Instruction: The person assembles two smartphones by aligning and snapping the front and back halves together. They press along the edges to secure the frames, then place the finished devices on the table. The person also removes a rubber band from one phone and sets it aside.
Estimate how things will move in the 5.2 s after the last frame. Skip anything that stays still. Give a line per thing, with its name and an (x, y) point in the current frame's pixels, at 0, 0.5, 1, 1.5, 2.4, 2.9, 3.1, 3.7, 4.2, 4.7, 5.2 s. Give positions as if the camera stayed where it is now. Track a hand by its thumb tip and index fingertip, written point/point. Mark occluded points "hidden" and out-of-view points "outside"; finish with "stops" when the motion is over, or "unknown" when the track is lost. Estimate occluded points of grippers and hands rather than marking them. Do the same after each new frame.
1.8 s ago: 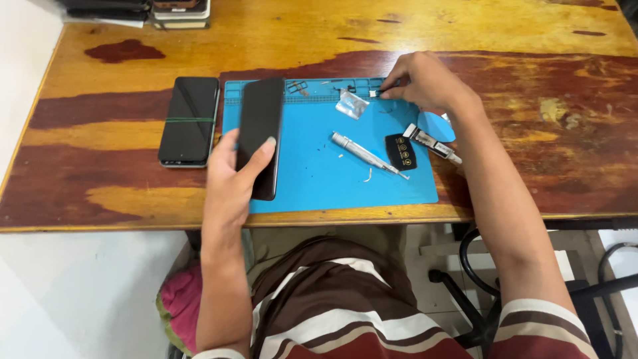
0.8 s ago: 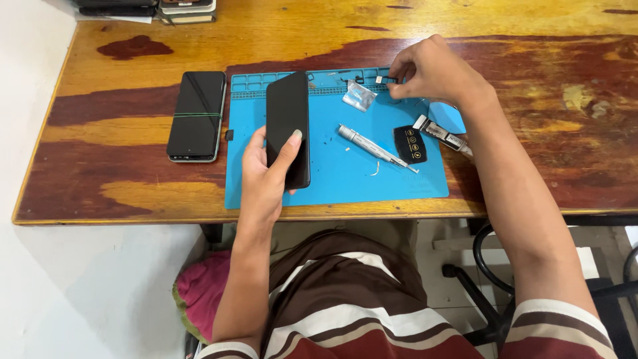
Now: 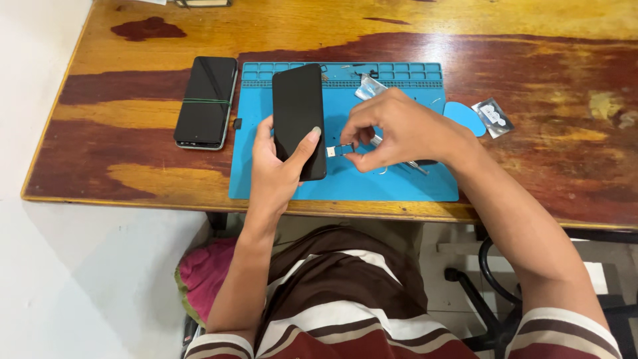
black smartphone: (299, 122) (302, 123) (302, 123) (300, 123) (311, 130) (301, 131) (320, 138) (401, 76) (533, 109) (519, 119) (519, 119)
left hand: (313, 134)/(294, 114) (314, 135)/(295, 115) (313, 134)/(295, 114) (312, 134)/(292, 112) (322, 143)/(309, 119) (319, 142)/(305, 120) (335, 152)/(320, 122) (305, 139)/(316, 121) (318, 145)/(316, 122) (320, 144)/(318, 120) (320, 146)/(322, 126)
right hand: (352, 162)/(351, 149) (347, 163)/(346, 148) (344, 166)/(340, 148) (344, 164)/(330, 154) (331, 179)/(340, 124) (328, 163)/(332, 122) (344, 177)/(335, 100) (422, 124)/(449, 65) (510, 112)/(574, 115) (499, 123)/(526, 92) (481, 134)/(493, 109)

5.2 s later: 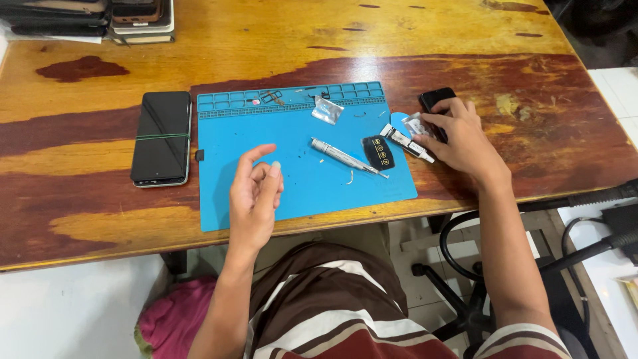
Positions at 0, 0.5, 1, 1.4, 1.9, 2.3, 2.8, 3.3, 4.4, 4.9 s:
smartphone with pale green frame: (161, 138) (161, 138) (161, 138) (161, 138) (161, 138) (161, 138) (161, 138) (156, 133) (157, 145) (231, 144)
green rubber band: (161, 137) (161, 137) (161, 137) (161, 137) (161, 137) (161, 137) (161, 137) (161, 137) (159, 149) (229, 148)
silver and white wipe sachet: (418, 126) (420, 112) (414, 104) (409, 127) (402, 103) (403, 107) (392, 111) hidden (399, 112) (399, 112)
silver precision screwdriver: (336, 154) (336, 154) (336, 154) (336, 154) (336, 154) (336, 154) (336, 154) (336, 154) (302, 178) (320, 176)
right hand: (416, 140)/(422, 118) (428, 109)/(425, 114) (425, 101)/(420, 108) (418, 123)/(414, 121) (406, 91)/(401, 86) (400, 94)/(407, 87) (384, 95)/(392, 85) (351, 135)/(355, 120) (306, 175)/(303, 166) (323, 190)/(316, 166)

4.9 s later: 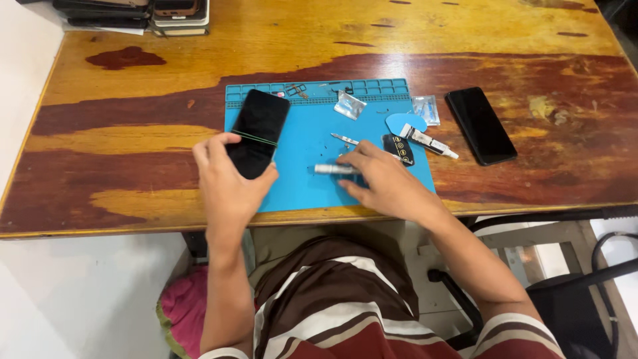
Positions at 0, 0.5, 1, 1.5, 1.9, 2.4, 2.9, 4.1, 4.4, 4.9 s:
smartphone with pale green frame: (257, 135) (263, 138) (263, 136) (262, 136) (255, 135) (255, 137) (257, 137) (274, 60) (278, 64) (256, 51)
green rubber band: (255, 138) (260, 139) (260, 137) (260, 137) (255, 135) (254, 139) (255, 137) (273, 57) hidden hidden
silver precision screwdriver: (341, 170) (333, 156) (347, 130) (343, 140) (418, 90) (426, 92) (424, 91) (329, 138) (331, 138) (288, 140)
left hand: (271, 164)/(232, 138) (282, 163)/(236, 133) (281, 160)/(229, 127) (278, 160)/(232, 127) (272, 160)/(216, 130) (272, 162)/(220, 128) (270, 164)/(226, 127) (302, 71)/outside (304, 78)/(274, 4) (288, 49)/outside
right hand: (343, 185)/(338, 161) (338, 157)/(331, 146) (341, 144)/(336, 136) (348, 141)/(335, 134) (409, 108)/(417, 98) (421, 107)/(422, 95) (414, 105)/(420, 93) (328, 148)/(325, 135) (330, 149)/(327, 134) (295, 149)/(294, 135)

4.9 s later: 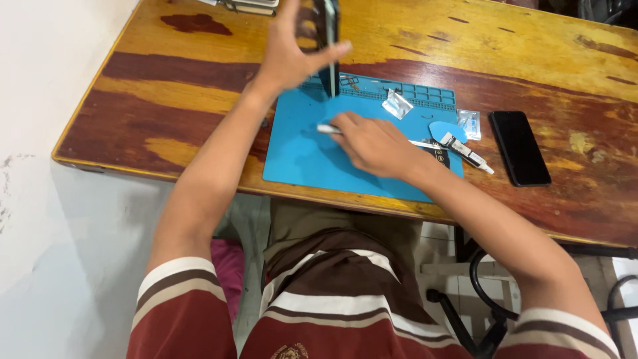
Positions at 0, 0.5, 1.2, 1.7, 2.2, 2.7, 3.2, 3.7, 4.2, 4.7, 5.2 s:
smartphone with pale green frame: (328, 42) (265, 7) (299, 43) (312, 54) (313, 56) (315, 56) (315, 56) (312, 57) (312, 54) (313, 52) (311, 49)
silver precision screwdriver: (337, 130) (318, 107) (382, 82) (468, 94) (438, 99) (439, 100) (455, 85) (463, 112) (454, 110) (384, 82) (382, 85)
left hand: (356, 45)/outside outside outside (333, 26)/outside (336, 32)/outside (338, 33)/(323, 1) (338, 36)/(323, 4) (334, 36)/(321, 6) (335, 35)/(320, 6) (338, 25)/outside outside/(331, 22)
right hand: (336, 141)/(337, 128) (315, 112)/(313, 104) (368, 87)/(377, 84) (452, 112)/(460, 102) (425, 120)/(433, 104) (434, 117)/(436, 104) (439, 96)/(449, 88) (463, 130)/(463, 119) (459, 128)/(459, 116) (380, 95)/(383, 84) (377, 97)/(376, 84)

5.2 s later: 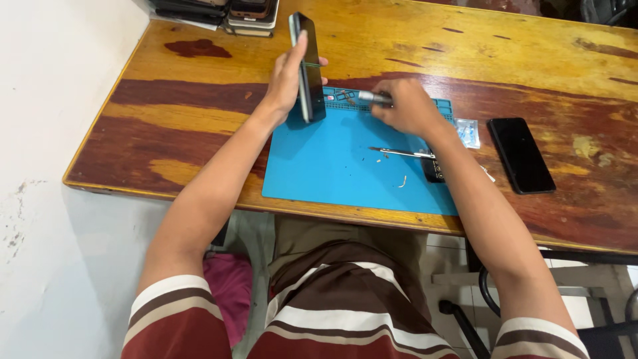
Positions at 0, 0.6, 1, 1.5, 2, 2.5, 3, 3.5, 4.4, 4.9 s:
smartphone with pale green frame: (308, 68) (309, 76) (326, 91) (340, 105) (333, 97) (332, 96) (332, 99) (322, 101) (307, 119) (312, 119)
green rubber band: (311, 65) (311, 75) (326, 90) (341, 108) (335, 96) (333, 94) (343, 87) (335, 89) (320, 106) (330, 103)
silver precision screwdriver: (380, 98) (335, 139) (346, 145) stops
left hand: (308, 21)/(327, 41) (318, 43)/(331, 67) (316, 48)/(349, 86) (333, 61)/(359, 102) (316, 53)/(356, 85) (317, 52)/(355, 86) (322, 55)/(355, 90) (315, 59)/(345, 102) (315, 69)/(336, 127) (329, 86)/(335, 132)
right hand: (376, 109)/(375, 97) (334, 136)/(336, 128) (343, 100)/(347, 90) (385, 66)/(389, 56) (350, 108)/(355, 90) (350, 105)/(351, 95) (373, 79)/(379, 79) (372, 78)/(379, 76) (360, 101)/(362, 98) (360, 97)/(359, 95)

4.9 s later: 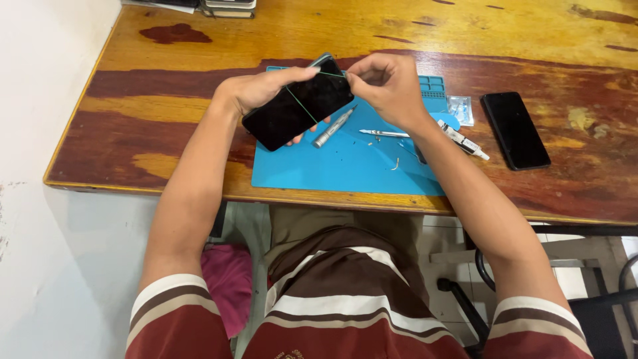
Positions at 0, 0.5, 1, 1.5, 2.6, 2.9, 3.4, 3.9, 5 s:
smartphone with pale green frame: (298, 103) (303, 110) (305, 109) (310, 82) (314, 100) (315, 124) (311, 105) (311, 111) (318, 102)
green rubber band: (317, 85) (307, 112) (307, 113) (308, 82) (384, 50) (355, 73) (356, 61) (425, 79) (349, 81)
left hand: (314, 66)/(324, 116) (318, 59)/(319, 118) (321, 65)/(317, 122) (294, 25)/(336, 64) (331, 70)/(337, 115) (339, 106)/(342, 137) (324, 123)/(323, 118) (318, 128)/(323, 116) (341, 129)/(325, 81)
right hand: (348, 77)/(347, 75) (332, 76)/(333, 61) (344, 71)/(338, 70) (329, 94)/(333, 69) (419, 22)/(415, 24) (356, 86)/(355, 73) (360, 73)/(362, 67) (418, 41)/(427, 62) (363, 78)/(362, 80)

